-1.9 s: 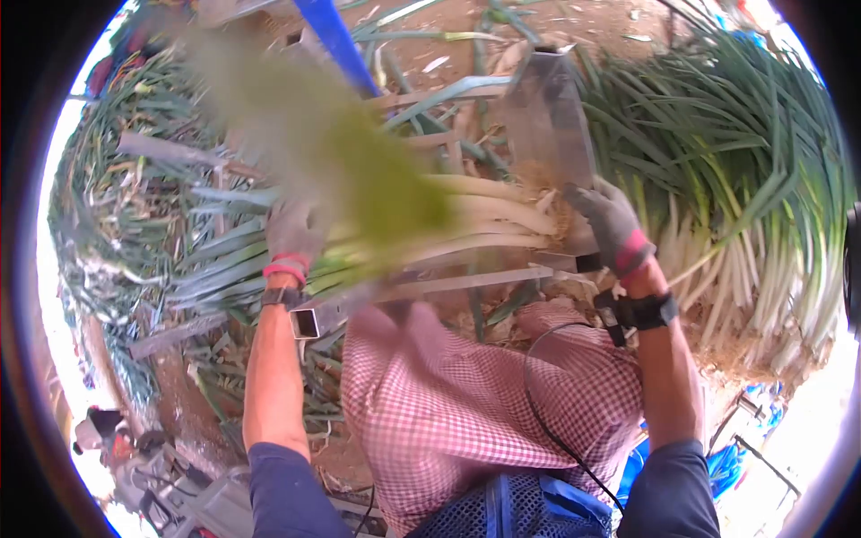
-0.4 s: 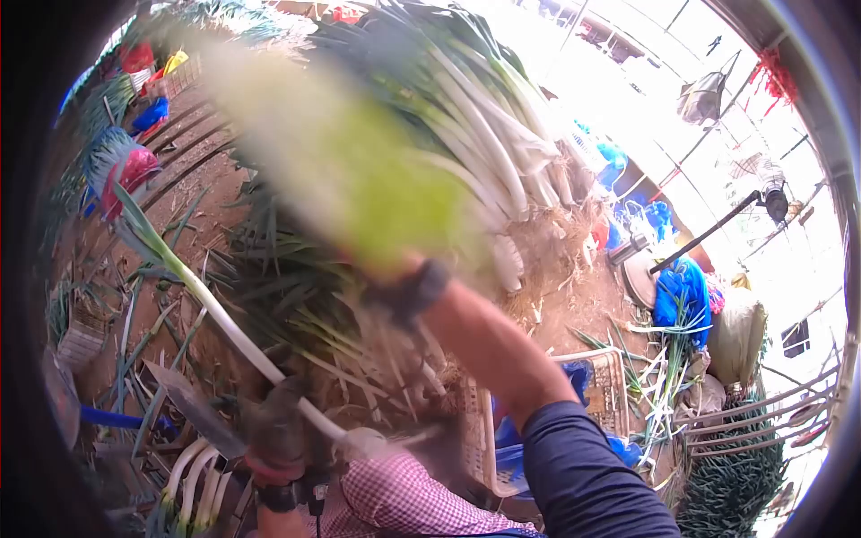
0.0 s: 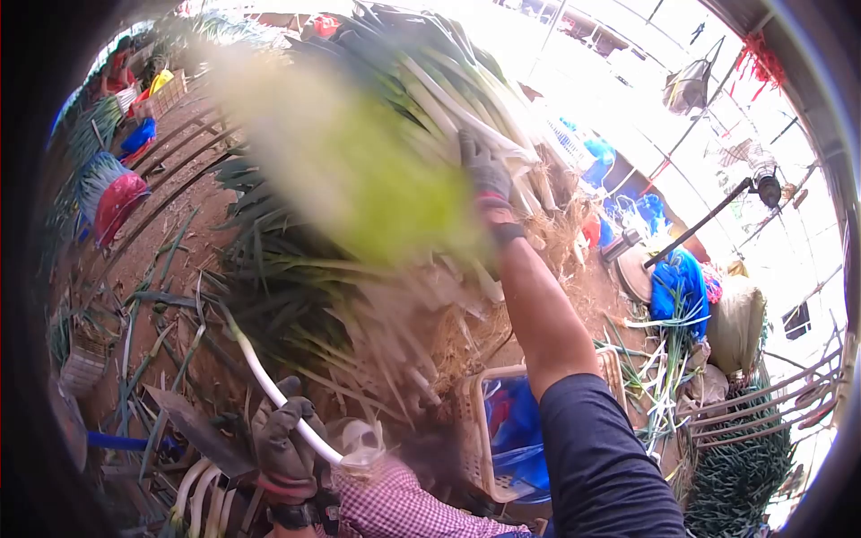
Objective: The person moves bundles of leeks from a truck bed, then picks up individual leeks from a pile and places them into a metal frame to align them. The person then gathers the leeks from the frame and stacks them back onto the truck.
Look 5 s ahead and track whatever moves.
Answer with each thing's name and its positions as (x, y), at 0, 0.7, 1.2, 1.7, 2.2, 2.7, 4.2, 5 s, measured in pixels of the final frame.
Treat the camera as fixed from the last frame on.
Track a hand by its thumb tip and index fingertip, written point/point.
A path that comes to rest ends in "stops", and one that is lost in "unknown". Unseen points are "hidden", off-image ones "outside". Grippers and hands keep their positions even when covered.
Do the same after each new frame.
slender leek: (266, 383) (257, 403) (250, 425) (326, 448) (372, 510) outside (168, 500) (176, 504)
thick leek: (437, 114) (432, 124) (365, 197) (288, 502) outside outside (152, 508) (154, 510)
left hand: (290, 411)/(288, 382) (293, 447)/(289, 417) (298, 463)/(294, 429) (375, 467)/(364, 444) (344, 477)/(358, 459) (345, 504)/(355, 497) (186, 528)/(178, 523) (192, 534)/(184, 529)
right hand: (459, 174)/(468, 136) (467, 186)/(471, 163) (399, 255)/(414, 227) (367, 502)/(363, 485) outside/(395, 512) outside (182, 492)/(181, 483) (196, 493)/(197, 484)

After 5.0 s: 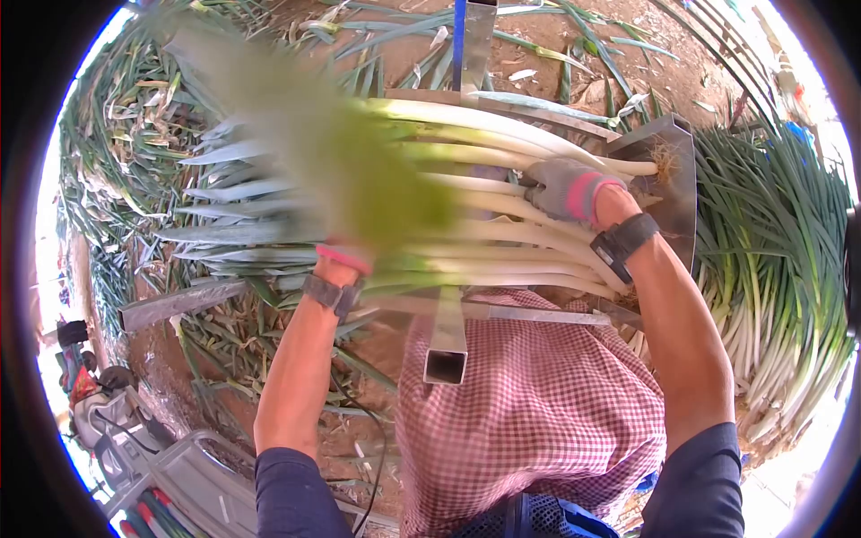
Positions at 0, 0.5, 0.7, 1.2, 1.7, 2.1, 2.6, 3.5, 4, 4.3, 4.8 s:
thick leek: (451, 116) (456, 117) (441, 114) (419, 112) (443, 135) hidden hidden hidden hidden hidden hidden
pair of leeks: hidden hidden hidden hidden hidden hidden (828, 393) (822, 383) hidden hidden (724, 521)
left hand: (395, 188)/(397, 172) (409, 178)/(411, 158) (409, 179)/(409, 158) (410, 180)/(407, 155) (412, 129)/(393, 109) (392, 149)/(392, 123) (337, 150)/(330, 130) (363, 362)/(358, 337) (645, 504)/(634, 481) (736, 467)/(732, 441) (703, 440)/(705, 436)
right hand: (533, 194)/(531, 186) (557, 158)/(559, 136) (519, 149)/(519, 122) (523, 144)/(514, 120) (528, 166)/(511, 145) (512, 166)/(500, 153) (764, 307)/(765, 299) (788, 388)/(797, 386) (805, 402)/(802, 406) (758, 465)/(750, 460) outside/(647, 524)

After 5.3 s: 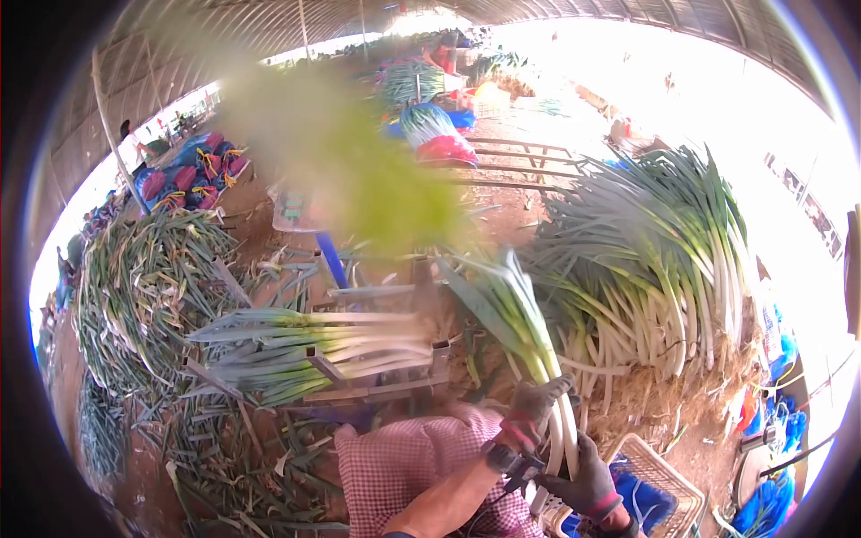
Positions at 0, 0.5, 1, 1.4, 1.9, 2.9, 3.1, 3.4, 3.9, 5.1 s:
pair of leeks: (549, 377) (374, 324) (316, 309) (329, 300) (341, 305) (319, 308) (318, 309) (318, 309) (318, 309) hidden
left hand: (566, 379)/(568, 376) (322, 338)/(335, 291) (215, 321)/(225, 305) (283, 339)/(288, 347) (335, 305)/(330, 298) (321, 298)/(318, 299) (318, 308)/(313, 307) (271, 308)/(262, 317) (245, 303)/(242, 307) (262, 339)/(261, 328)
right hand: (541, 479)/(576, 432) (492, 410)/(495, 377) (374, 321)/(366, 300) (394, 310)/(391, 301) (398, 306)/(392, 302) (352, 311)/(360, 312) (353, 312)/(360, 310) (352, 312)/(360, 311) (353, 311)/(361, 313) (578, 374)/(580, 366)

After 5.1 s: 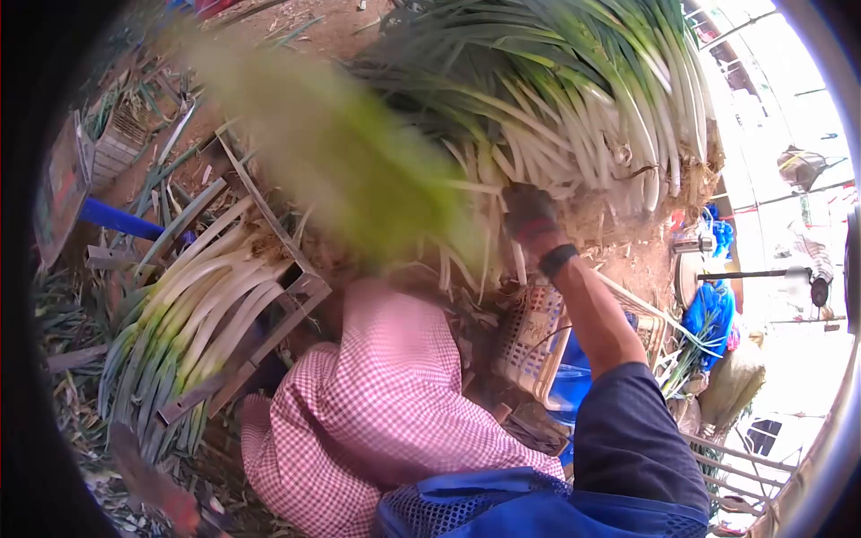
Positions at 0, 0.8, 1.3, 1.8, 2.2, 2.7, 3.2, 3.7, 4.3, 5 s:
slender leek: (500, 182) (352, 227) (397, 204) (413, 230) (428, 270) (458, 322) (272, 428) (187, 362) (192, 358) hidden
thick leafy leek: hidden (618, 93) (630, 95) (591, 87) (449, 260) (480, 319) (270, 401) (210, 363) (220, 355) (216, 347)
left hand: (127, 441)/(117, 422) (416, 262)/(412, 251) (446, 260)/(435, 245) (468, 257)/(459, 250) (464, 300)/(465, 284) (445, 276)/(454, 267) unknown
right hand: (508, 211)/(507, 198) (516, 183)/(519, 167) (621, 122)/(634, 120) (576, 121)/(564, 120) (465, 308)/(462, 289) (513, 414)/(499, 336) (470, 347)/(419, 297) (232, 295)/(202, 288) (255, 323)/(228, 297) (261, 344)/(238, 321)

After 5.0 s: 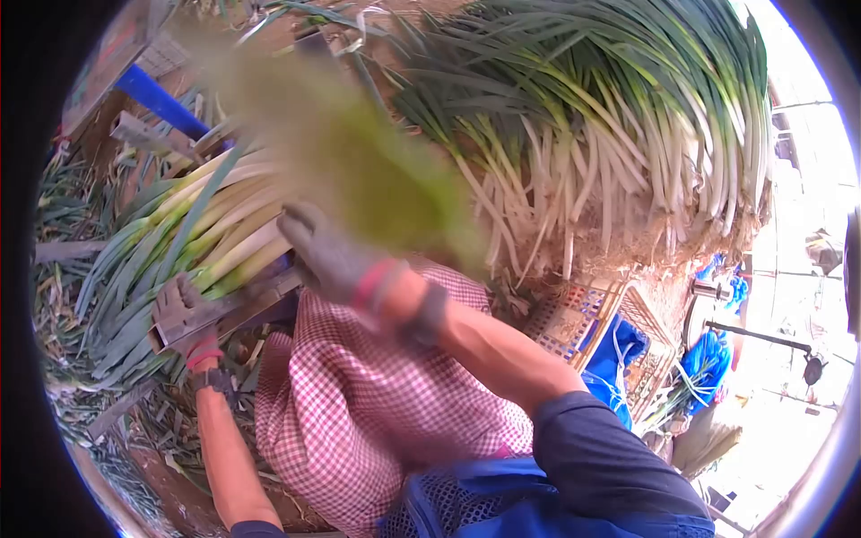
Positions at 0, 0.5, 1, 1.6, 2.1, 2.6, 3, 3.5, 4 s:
bunch of three leeks: (509, 182) (507, 172) (496, 186) (472, 194) (489, 199) (506, 269) (505, 284) (499, 287) (535, 288)
left hand: (184, 282)/(178, 277) (177, 288)/(169, 279) (168, 305)/(158, 291) (168, 297)/(159, 287) (122, 325)/(113, 306) (528, 343)/(527, 327) (517, 337)/(507, 330) (507, 321)/(498, 311) (529, 329)/(540, 327)
right hand: (309, 268)/(290, 234) (502, 203)/(517, 188) (492, 216)/(510, 198) (471, 225)/(480, 217) (482, 234)/(478, 235) (498, 259)/(482, 258) (506, 260)/(496, 264) (527, 310)/(529, 306) (537, 325)/(531, 309)

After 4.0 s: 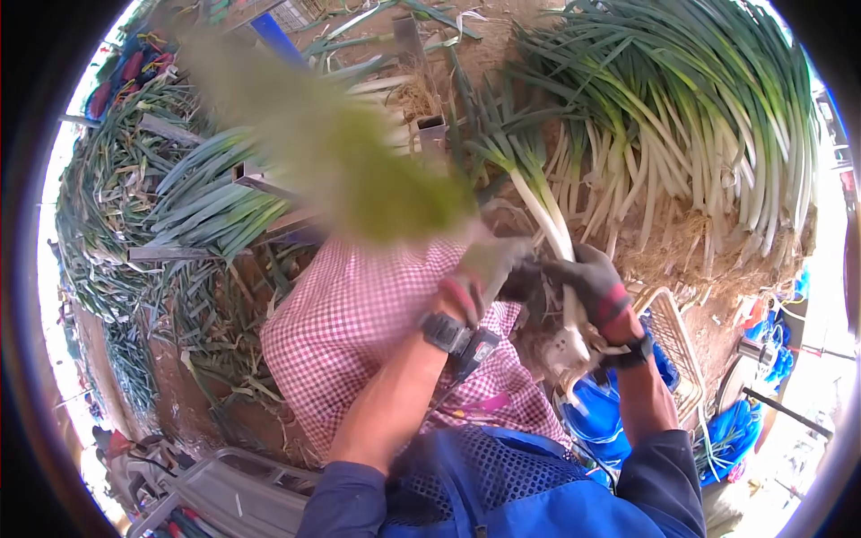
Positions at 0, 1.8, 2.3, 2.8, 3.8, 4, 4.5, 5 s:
bunch of three leeks: (549, 222) (322, 137) (322, 137) hidden hidden hidden hidden hidden
bunch of thin leeks: (565, 168) (565, 168) (565, 168) (566, 162) (564, 168) (559, 167) (570, 162) (581, 198)
left hand: (536, 255)/(548, 260) (276, 154)/(273, 146) (274, 152)/(273, 145) (260, 160)/(261, 154) (259, 159)/(259, 152) (258, 159)/(258, 153) (269, 152)/(266, 149) (222, 161)/(220, 138)
right hand: (548, 263)/(550, 257) (334, 93)/(332, 91) (556, 39)/(559, 33) (545, 191)/(584, 196) (544, 200)/(580, 194) (538, 198)/(564, 198) (557, 193)/(573, 192) (580, 243)/(576, 237)

